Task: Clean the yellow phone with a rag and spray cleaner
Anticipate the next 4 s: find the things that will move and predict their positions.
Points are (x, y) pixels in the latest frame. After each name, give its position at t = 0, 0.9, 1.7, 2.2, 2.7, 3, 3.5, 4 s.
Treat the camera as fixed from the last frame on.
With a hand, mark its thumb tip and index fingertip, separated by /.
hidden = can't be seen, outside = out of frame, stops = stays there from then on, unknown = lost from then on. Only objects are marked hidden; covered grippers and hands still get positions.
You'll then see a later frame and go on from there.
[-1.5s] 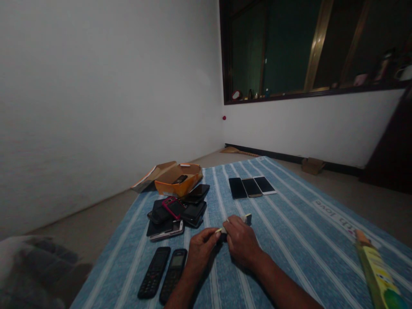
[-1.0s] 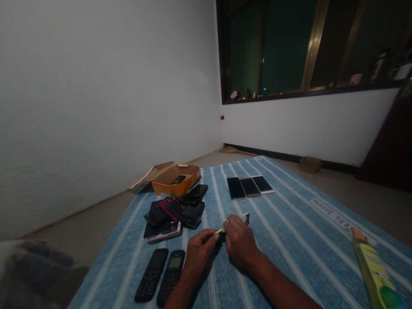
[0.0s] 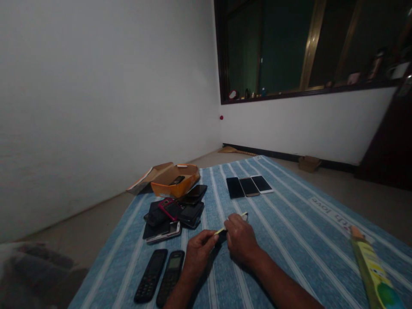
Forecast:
small whitish rag: hidden hidden hidden hidden (228, 218) (231, 217) (235, 215) (240, 213)
right hand: (230, 230)/(225, 233) (233, 227)/(229, 231) (226, 232)/(222, 234) (223, 235)/(219, 236) (235, 229)/(227, 232) (228, 235)/(220, 236) (237, 227)/(229, 230) (245, 218)/(236, 218)

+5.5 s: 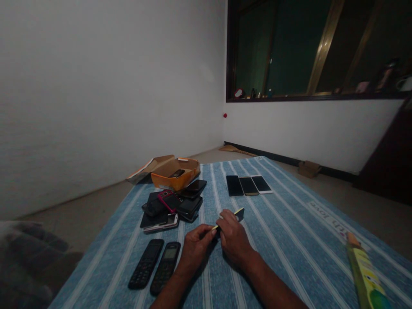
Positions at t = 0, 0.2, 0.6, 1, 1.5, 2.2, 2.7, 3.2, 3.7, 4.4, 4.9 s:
small whitish rag: (220, 218) (233, 211) (224, 226) (216, 230) (215, 230) (227, 220) (234, 214) (241, 208) (233, 212) (222, 217) (228, 212)
right hand: (223, 229)/(214, 231) (237, 220)/(227, 219) (228, 214)/(221, 212) (222, 227)/(212, 228) (217, 237)/(212, 237) (229, 224)/(225, 228) (224, 226)/(221, 231) (241, 212)/(236, 217) (217, 229)/(214, 233) (220, 227)/(216, 230) (228, 222)/(222, 224)

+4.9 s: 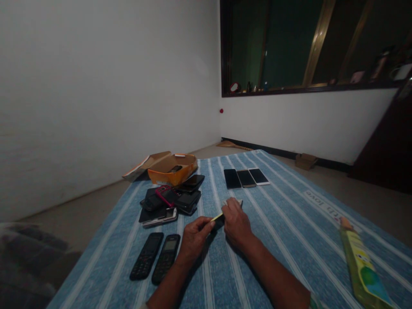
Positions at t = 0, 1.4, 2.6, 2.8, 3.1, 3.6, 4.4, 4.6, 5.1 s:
yellow smartphone: (225, 215) (226, 216) (226, 216) (225, 216) (226, 216) (226, 217) (228, 213) (226, 215) (218, 222)
small whitish rag: (225, 204) (230, 202) (231, 201) (228, 202) (220, 210) (238, 207) (242, 205) (237, 197) (216, 210)
left hand: (215, 224)/(216, 225) (215, 225)/(217, 226) (215, 225)/(217, 227) (215, 224)/(216, 227) (215, 224)/(217, 226) (215, 224)/(217, 227) (216, 227)/(220, 224) (217, 229)/(222, 225) (216, 221)/(221, 216)
right hand: (225, 213)/(220, 216) (232, 209)/(226, 213) (234, 210)/(226, 212) (230, 212)/(223, 214) (220, 218)/(215, 223) (240, 205)/(233, 202) (242, 200)/(239, 200) (240, 200)/(233, 202) (219, 214)/(214, 218)

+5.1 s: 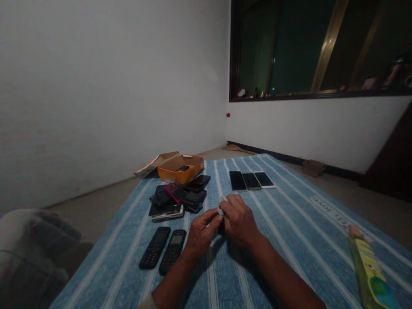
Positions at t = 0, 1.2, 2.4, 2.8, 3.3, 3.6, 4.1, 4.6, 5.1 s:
small whitish rag: (222, 207) (226, 203) (230, 197) (220, 202) (223, 201) (234, 200) (236, 200) (222, 210) (228, 208)
left hand: (221, 217)/(226, 213) (223, 215)/(228, 215) (225, 217)/(230, 216) (221, 215)/(222, 224) (223, 215)/(227, 215) (225, 216)/(229, 215) (224, 216)/(228, 215) (221, 216)/(226, 220) (225, 215)/(227, 213)
right hand: (225, 211)/(220, 215) (231, 208)/(223, 212) (232, 204)/(227, 210) (218, 213)/(215, 220) (224, 209)/(220, 216) (233, 200)/(229, 207) (242, 206)/(229, 197) (225, 213)/(219, 216) (231, 204)/(224, 206)

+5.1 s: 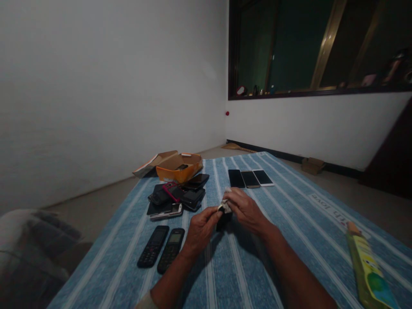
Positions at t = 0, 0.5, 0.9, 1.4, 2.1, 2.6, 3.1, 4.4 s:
small whitish rag: (226, 206) (218, 208) (230, 203) (227, 205) (228, 205) (223, 210) (234, 201) (233, 203)
right hand: (228, 202)/(221, 204) (219, 209)/(213, 213) (231, 200)/(224, 203) (230, 202)/(222, 205) (230, 202)/(225, 205) (222, 208)/(219, 211) (234, 199)/(229, 202) (233, 203)/(230, 207)

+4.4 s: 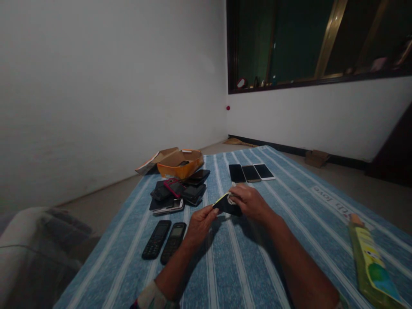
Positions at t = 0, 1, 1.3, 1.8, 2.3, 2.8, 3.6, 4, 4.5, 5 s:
yellow smartphone: (227, 205) (227, 217) (226, 220) (228, 218) (227, 219) (226, 220) (226, 220) (228, 219) stops
small whitish rag: (232, 197) (214, 222) (230, 215) (216, 221) (234, 214) (231, 217) (226, 217) (237, 207) (232, 210) (219, 217)
left hand: (219, 210)/(223, 210) (211, 227)/(219, 227) (211, 228)/(216, 230) (211, 228)/(216, 230) (211, 228)/(216, 231) (211, 227)/(216, 230) (212, 228)/(217, 229) stops
right hand: (232, 197)/(229, 201) (216, 221)/(215, 225) (230, 212)/(229, 218) (218, 221)/(218, 224) (235, 211)/(231, 214) (232, 214)/(228, 215) (229, 217)/(224, 215) (239, 210)/(233, 210) (235, 212)/(229, 210) (221, 224)/(215, 216)

